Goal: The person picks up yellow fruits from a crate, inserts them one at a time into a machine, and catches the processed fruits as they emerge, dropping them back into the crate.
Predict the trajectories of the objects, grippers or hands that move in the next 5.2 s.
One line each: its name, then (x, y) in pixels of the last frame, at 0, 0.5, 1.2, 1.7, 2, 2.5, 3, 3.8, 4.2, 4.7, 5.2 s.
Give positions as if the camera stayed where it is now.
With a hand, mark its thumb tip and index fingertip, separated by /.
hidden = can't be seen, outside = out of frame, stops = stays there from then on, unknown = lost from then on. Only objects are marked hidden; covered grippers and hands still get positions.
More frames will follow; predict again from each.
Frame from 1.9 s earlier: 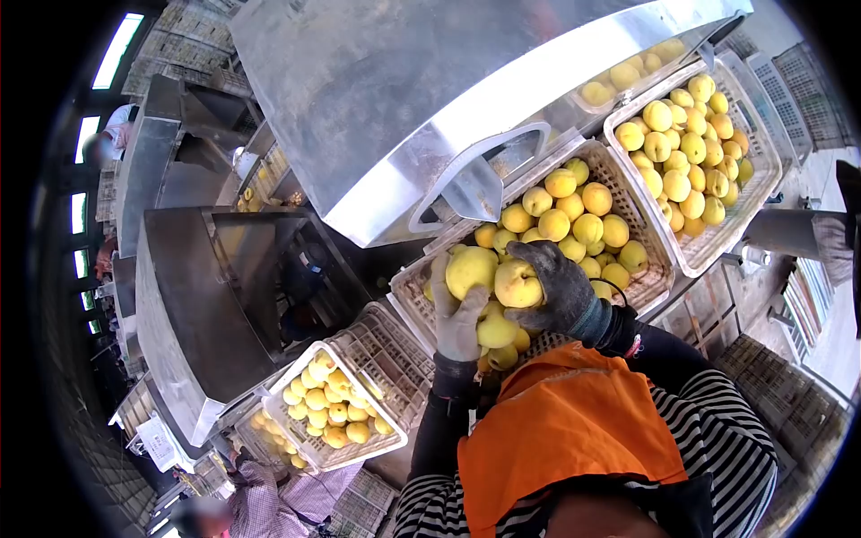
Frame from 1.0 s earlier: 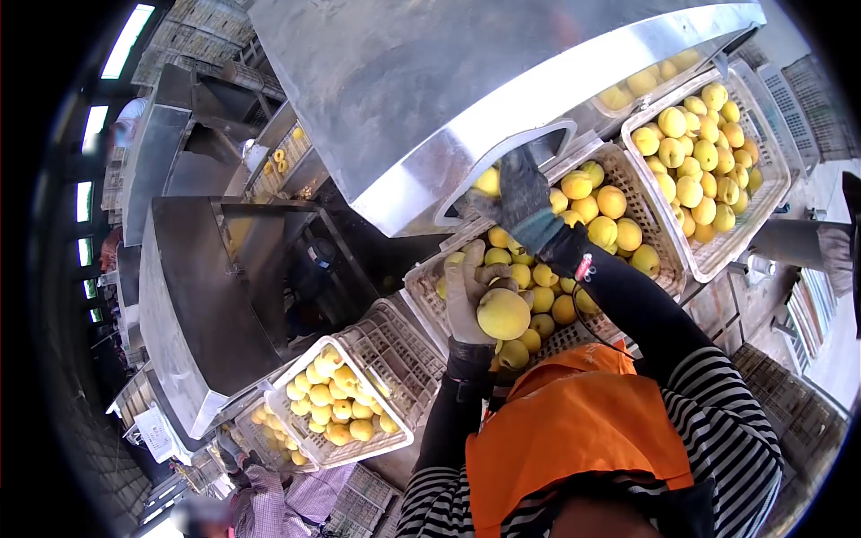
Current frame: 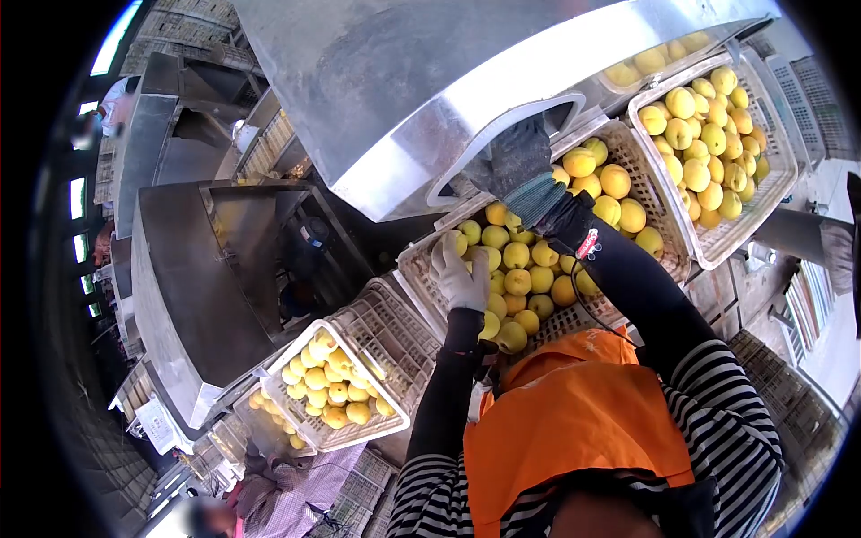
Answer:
yellow peach: hidden hidden (543, 244) (531, 211) hidden hidden hidden hidden hidden hidden hidden
yellow peach: hidden hidden (492, 253) (484, 259) (470, 246) (496, 190) hidden hidden hidden hidden hidden
yellow peach: hidden hidden (515, 297) (506, 310) (500, 298) (511, 283) (497, 265) hidden hidden hidden hidden
yellow peach: hidden hidden hidden hidden hidden hidden hidden (512, 254) (526, 239) (514, 192) hidden
yellow peach: hidden hidden hidden hidden hidden hidden hidden hidden (494, 256) (485, 254) (502, 209)
left hand: (477, 252)/(444, 233) (494, 261)/(490, 242) (495, 264)/(477, 234) (491, 281)/(475, 237) (481, 270)/(445, 226) (492, 246)/(461, 214) (452, 239)/(493, 226) (501, 262)/(498, 242) (506, 258)/(497, 233) (448, 244)/(481, 225) (449, 241)/(472, 214)
right hand: (476, 154)/(493, 121) (545, 221)/(543, 214) (527, 277)/(543, 203) (512, 238)/(538, 173) (468, 178)/(511, 98) (477, 208)/(507, 140) (493, 313)/(497, 216) (529, 252)/(523, 231) (519, 271)/(522, 202) (490, 208)/(522, 150) (479, 228)/(515, 165)

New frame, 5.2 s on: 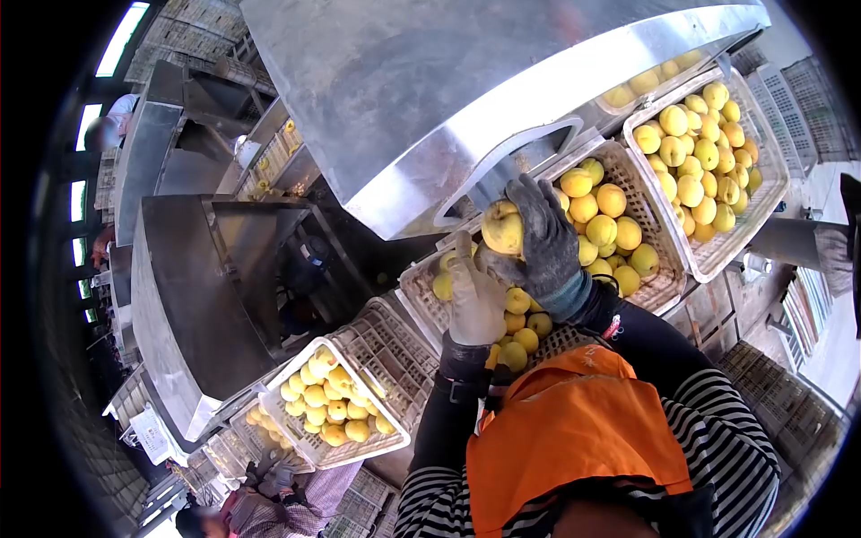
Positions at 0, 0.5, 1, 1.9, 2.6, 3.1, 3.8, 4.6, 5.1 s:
yellow peach: hidden hidden hidden (481, 257) (529, 217) hidden hidden hidden hidden
yellow peach: hidden hidden (526, 309) (486, 314) (491, 264) (512, 264) hidden hidden hidden
yellow peach: hidden hidden hidden hidden hidden hidden hidden (524, 272) (526, 234)
left hand: (452, 260)/(473, 234) (532, 289)/(515, 254) (530, 297)/(531, 271) (459, 276)/(490, 253) (456, 256)/(479, 232) (493, 271)/(491, 240) (503, 300)/(496, 292) (453, 278)/(490, 254) (440, 276)/(486, 249)
right hand: (482, 247)/(517, 187) (533, 270)/(531, 259) (541, 277)/(533, 237) (479, 183)/(490, 150) (486, 232)/(518, 149) (498, 290)/(515, 220) (533, 301)/(531, 294) (523, 285)/(526, 241) (499, 248)/(532, 194)

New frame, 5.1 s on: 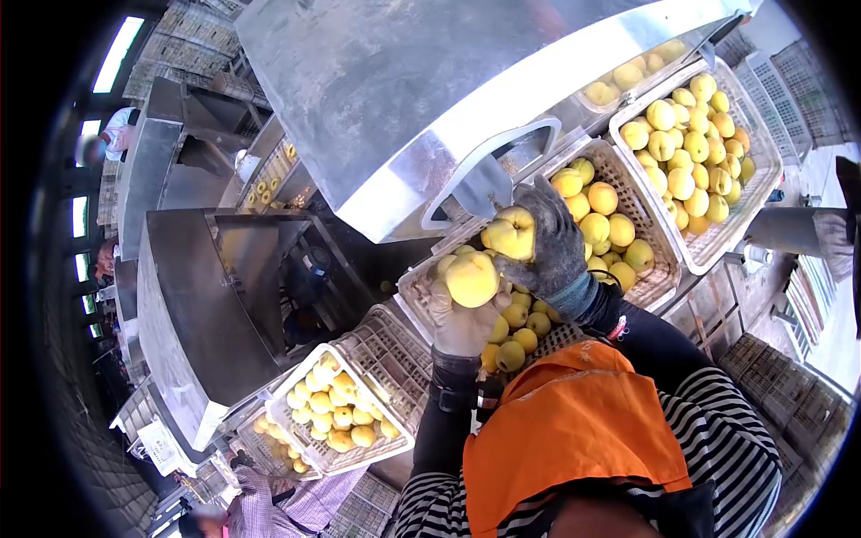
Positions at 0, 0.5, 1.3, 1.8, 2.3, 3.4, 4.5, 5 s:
yellow peach: (471, 278) (487, 259) hidden hidden hidden hidden hidden hidden
yellow peach: hidden hidden (523, 271) (498, 214) hidden hidden hidden hidden
yellow peach: hidden hidden (504, 294) (476, 275) (496, 271) hidden hidden hidden
yellow peach: hidden hidden hidden hidden hidden hidden (479, 263) (481, 189)
yellow peach: hidden hidden hidden hidden hidden hidden (483, 313) (477, 295)
left hand: (432, 277)/(476, 250) (446, 267)/(464, 235) (508, 305)/(507, 291) (464, 283)/(483, 254) (458, 266)/(488, 235) (521, 324)/(512, 306) (448, 262)/(475, 246) (434, 252)/(460, 238)
right hand: (487, 248)/(515, 194) (464, 275)/(491, 202) (526, 277)/(527, 250) (475, 231)/(504, 166) (469, 296)/(499, 214) (519, 290)/(519, 285) (468, 189)/(482, 149) (465, 208)/(491, 151)

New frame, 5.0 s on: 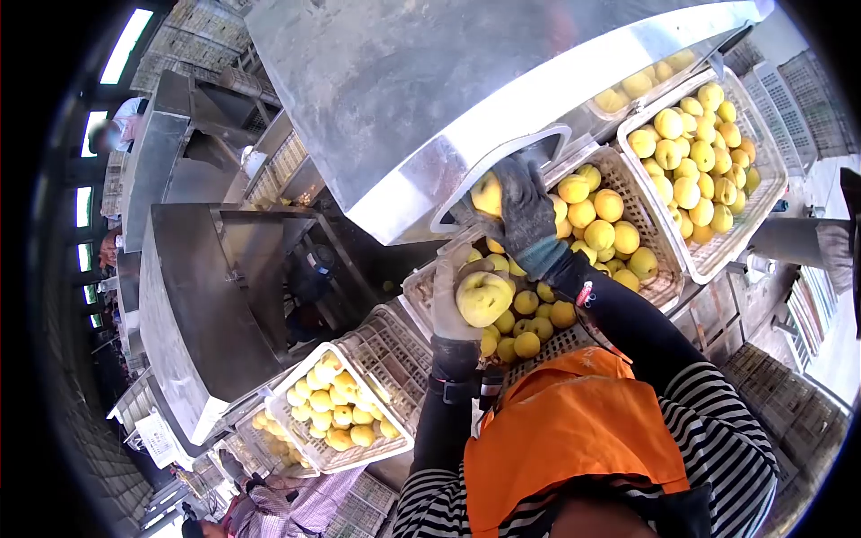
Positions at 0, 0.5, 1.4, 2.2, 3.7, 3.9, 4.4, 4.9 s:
yellow peach: hidden hidden hidden (496, 302) (478, 282) (492, 275) hidden hidden
left hand: (441, 255)/(467, 242) (426, 262)/(454, 234) (476, 275)/(444, 263) (487, 266)/(476, 245) (443, 264)/(467, 244) (459, 273)/(472, 249) (483, 287)/(457, 274) (476, 284)/(469, 278)
right hand: (474, 213)/(501, 156) (471, 319)/(473, 222) (508, 258)/(504, 240) (513, 284)/(513, 235) (476, 320)/(472, 240) (478, 307)/(491, 236) (499, 231)/(500, 209) (513, 272)/(510, 252)

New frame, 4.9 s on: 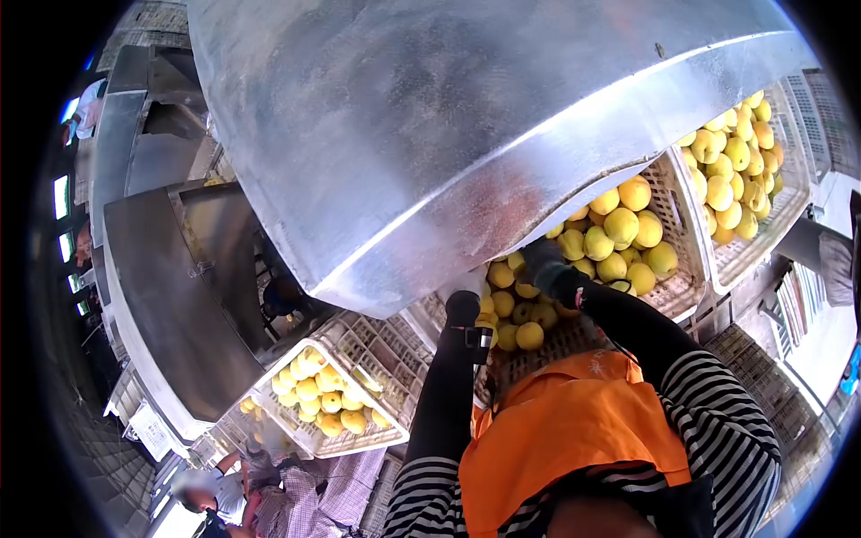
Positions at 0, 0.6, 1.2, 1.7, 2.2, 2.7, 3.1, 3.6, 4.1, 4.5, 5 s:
yellow peach: hidden (565, 295) (573, 327) (521, 211) hidden hidden hidden hidden hidden hidden hidden
yellow peach: hidden (497, 301) (486, 301) (487, 295) (512, 319) hidden hidden hidden hidden hidden hidden
yellow peach: hidden hidden hidden hidden hidden hidden hidden (526, 257) (583, 297) hidden hidden
yellow-green peach: hidden hidden hidden hidden hidden hidden hidden (485, 261) (508, 285) (507, 308) (500, 169)
orange-yellow peach: hidden hidden hidden hidden hidden hidden hidden (501, 303) (529, 340) (520, 362) (507, 310)
left hand: (474, 264)/(465, 256) (459, 300)/(496, 271) (478, 296)/(495, 267) (480, 283)/(505, 264) (471, 278)/(516, 260) (485, 271)/(458, 249) (489, 261)/(475, 247) (487, 267)/(484, 250) (515, 310)/(513, 270) (501, 347)/(488, 266) (460, 297)/(491, 263)
right hand: (520, 258)/(516, 233) (549, 322)/(584, 248) (558, 365)/(574, 275) (497, 223)/(536, 164) (500, 341)/(546, 264) (516, 266)/(517, 245) (511, 243)/(516, 229) (540, 257)/(528, 236) (556, 326)/(596, 241) (507, 193)/(521, 146) (487, 189)/(519, 113)

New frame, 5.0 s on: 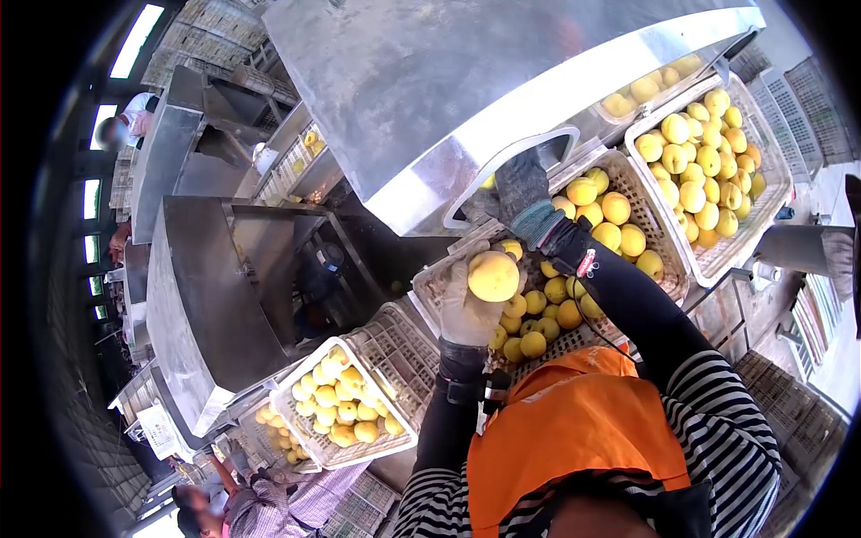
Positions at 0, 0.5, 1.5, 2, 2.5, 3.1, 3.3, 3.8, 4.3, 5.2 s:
yellow-green peach: hidden hidden hidden (497, 267) (499, 266) (504, 203) (492, 176) hidden hidden hidden
yellow peach: hidden hidden hidden (481, 278) (456, 306) (470, 291) (484, 269) (511, 269) hidden hidden
left hand: (457, 261)/(482, 242) (457, 254)/(481, 224) (509, 283)/(489, 275) (469, 276)/(502, 264) (419, 315)/(473, 261) (430, 309)/(482, 256) (493, 288)/(491, 250) (490, 285)/(499, 240) (480, 271)/(467, 259) (514, 303)/(493, 284)
right hand: (480, 195)/(498, 141) (489, 307)/(497, 227) (515, 264)/(512, 251) (506, 273)/(509, 234) (473, 198)/(492, 143) (499, 226)/(528, 175) (487, 204)/(509, 146) (489, 312)/(507, 219) (471, 180)/(489, 161) (515, 276)/(505, 256)

